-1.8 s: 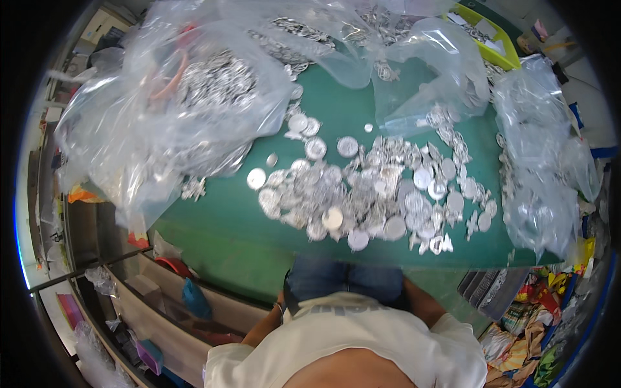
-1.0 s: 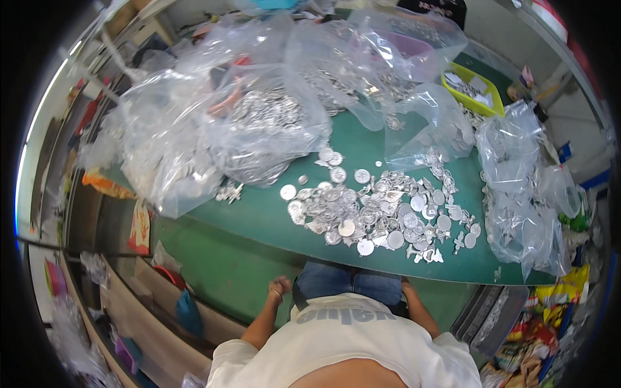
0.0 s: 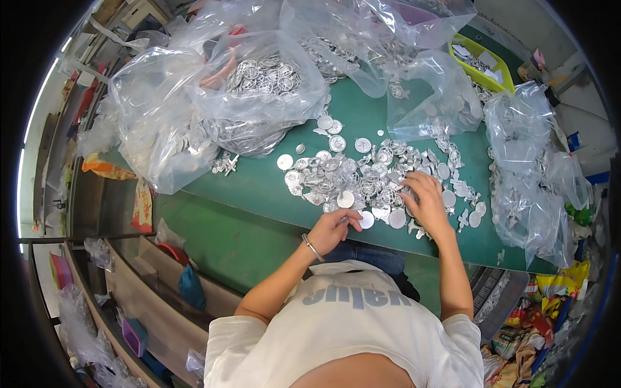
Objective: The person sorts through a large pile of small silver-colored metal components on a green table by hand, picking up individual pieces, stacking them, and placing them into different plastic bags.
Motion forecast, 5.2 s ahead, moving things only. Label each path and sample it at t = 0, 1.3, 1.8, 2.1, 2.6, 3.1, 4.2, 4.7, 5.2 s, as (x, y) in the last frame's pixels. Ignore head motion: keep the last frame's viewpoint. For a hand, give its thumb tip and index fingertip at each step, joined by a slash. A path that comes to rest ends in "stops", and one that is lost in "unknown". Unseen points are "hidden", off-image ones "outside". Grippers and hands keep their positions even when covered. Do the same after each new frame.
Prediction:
handful of small silver charms: hidden (370, 182) (382, 205) (373, 218) (380, 218) (384, 232) (374, 235) (374, 231) (371, 230)
small bunch of silver pieces: hidden hidden hidden hidden hidden hidden (429, 165) (417, 171) (400, 161)
left hand: (346, 225)/(360, 220) (367, 178)/(380, 171) (380, 182)/(396, 187) (376, 195)/(388, 206) (382, 196)/(396, 194) (387, 221)/(400, 216) (386, 221)/(393, 209) (384, 221)/(392, 207) (381, 218)/(389, 204)
right hand: (404, 196)/(405, 184) (413, 170)/(409, 163) (409, 178)/(405, 164) (407, 167)/(416, 147) (396, 217)/(395, 193) (410, 196)/(412, 180) (430, 171)/(430, 166) (421, 180)/(411, 160) (405, 161)/(393, 152)

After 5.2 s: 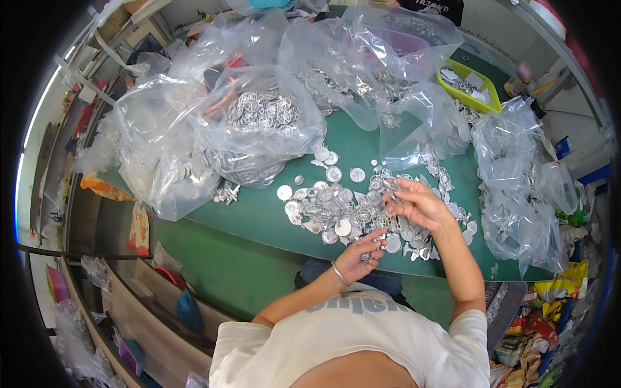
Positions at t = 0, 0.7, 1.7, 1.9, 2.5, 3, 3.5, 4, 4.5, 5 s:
handful of small silver charms: (367, 255) (362, 258) (342, 254) (344, 253) (344, 235) (335, 241) (300, 200) (330, 150) hidden hidden
small bunch of silver pieces: (392, 190) (346, 92) (349, 114) (396, 30) hidden hidden hidden hidden hidden hidden
left hand: (376, 244)/(383, 230) (373, 245)/(381, 234) (356, 250)/(361, 244) (358, 251)/(363, 245) (340, 227)/(349, 212) (339, 225)/(345, 215) (297, 180)/(297, 168) (333, 132)/(337, 125) (332, 89)/(328, 65) (367, 223)/(379, 206)
right hand: (397, 190)/(385, 181) (344, 96)/(342, 87) (342, 123)/(340, 113) (390, 35)/(389, 24) (371, 208)/(361, 201) (369, 241)/(367, 223) (383, 234)/(382, 228) (381, 234)/(380, 226) (393, 232)/(392, 226) (403, 193)/(402, 186)

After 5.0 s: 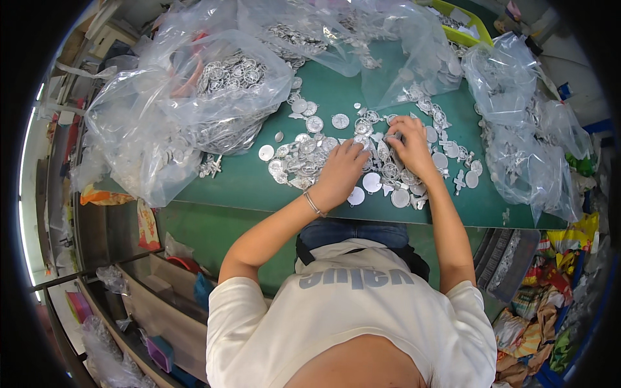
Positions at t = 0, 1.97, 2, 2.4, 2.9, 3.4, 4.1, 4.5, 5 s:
stack of silver openwork pendants: hidden (342, 160) (340, 160) (350, 165) (360, 165) (387, 178) (402, 184) (386, 167) (383, 121)
left hand: (360, 172)/(370, 152) (350, 143)/(357, 153) (353, 143)/(356, 156) (341, 128)/(375, 146) (360, 138)/(377, 154) (388, 128)/(419, 158) (411, 168)/(417, 177) (399, 151)/(403, 143) (387, 128)/(385, 112)
right hand: (394, 135)/(393, 128) (441, 155)/(436, 161) (442, 156)/(437, 164) (414, 169)/(414, 153) (445, 165)/(444, 157) (411, 180)/(411, 172) (437, 179)/(434, 174) (454, 145)/(455, 135) (449, 128)/(447, 119)

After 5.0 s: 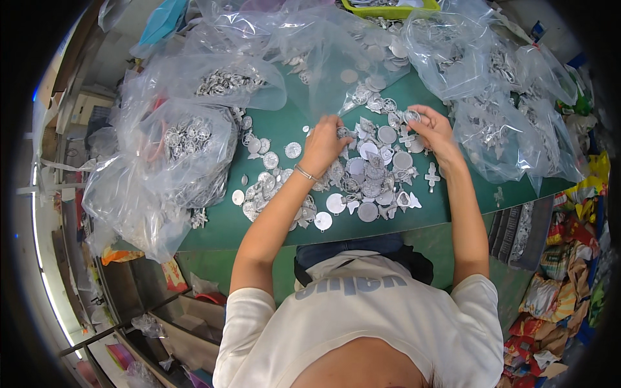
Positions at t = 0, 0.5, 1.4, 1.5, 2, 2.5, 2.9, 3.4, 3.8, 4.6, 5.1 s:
stack of silver openwork pendants: (341, 133) (355, 165) (361, 185) (361, 185) (352, 192) (354, 200) (356, 213) (357, 229) (351, 230) (301, 218) hidden
bunch of silver openwork pendants: (411, 117) (403, 142) (412, 139) (417, 154) (467, 163) (436, 144) (452, 160) hidden hidden hidden hidden
left hand: (347, 138)/(340, 123) (358, 141)/(365, 149) (362, 163)/(375, 163) (363, 163)/(376, 162) (356, 160)/(362, 177) (359, 176)/(368, 184) (361, 189)/(373, 188) (357, 196)/(377, 204) (338, 201)/(363, 212) (287, 200)/(303, 189) (174, 139)/(166, 131)
right hand: (410, 119)/(407, 109) (397, 139)/(389, 133) (404, 118)/(395, 124) (410, 128)/(400, 132) (454, 157)/(451, 152) (431, 149)/(435, 133) (449, 146)/(445, 137) (358, 239)/(347, 224) (356, 186)/(352, 172) (352, 197)/(348, 192) (328, 196)/(321, 187)

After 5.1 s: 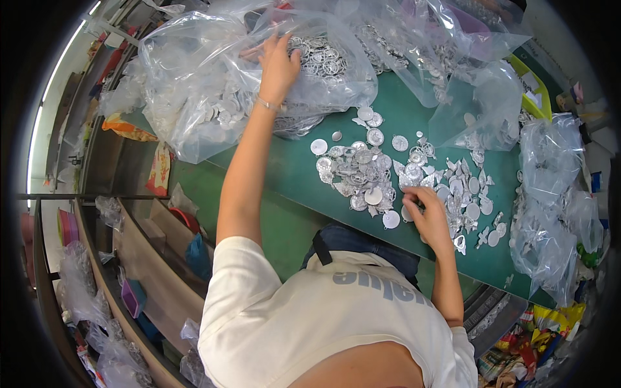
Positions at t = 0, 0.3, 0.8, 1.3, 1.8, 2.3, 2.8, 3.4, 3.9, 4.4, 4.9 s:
stack of silver filigree rings: hidden hidden hidden (333, 170) (337, 159) (342, 177) (323, 175) (318, 174) (327, 182) (337, 191) (347, 200)
left hand: (293, 50)/(291, 37) (345, 162)/(351, 149) (343, 183)/(341, 163) (344, 171)/(341, 164) (332, 158)/(335, 153) (362, 183)/(351, 162) (320, 168)/(328, 172) (331, 177)/(317, 163) (355, 197)/(349, 174) (353, 197)/(351, 179) (353, 191)/(364, 190)
right hand: (408, 202)/(407, 191) (373, 178)/(380, 167) (390, 186)/(392, 168) (401, 196)/(404, 194) (411, 185)/(415, 182) (376, 178)/(373, 165) (365, 157)/(366, 148) (385, 142)/(390, 136) (363, 191)/(364, 170) (403, 167)/(403, 157) (421, 182)/(418, 176)

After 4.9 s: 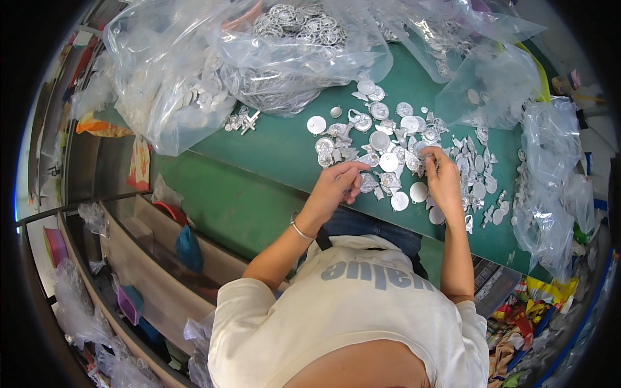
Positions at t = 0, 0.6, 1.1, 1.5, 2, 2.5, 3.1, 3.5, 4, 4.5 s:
clear plastic bag with metal discs: (489, 87) (489, 87) (489, 87) (489, 87) (489, 87) (500, 88) (528, 53) (544, 54) (587, 104) (597, 131)
stack of silver filigree rings: (349, 182) (390, 184) (401, 177) (394, 172) hidden hidden hidden hidden hidden hidden
left hand: (357, 172)/(368, 171) (389, 156)/(407, 165) (396, 155)/(413, 158) (393, 151)/(403, 152) (285, 13)/(278, 2) (450, 105)/(438, 84) (475, 93)/(475, 88) (492, 91)/(494, 72) (504, 103)/(512, 94) (511, 116)/(522, 102)
right hand: (427, 160)/(423, 154) (437, 129)/(443, 131) (451, 152)/(449, 147) (438, 168)/(435, 164) (424, 177)/(421, 171) (489, 90)/(502, 88) unknown

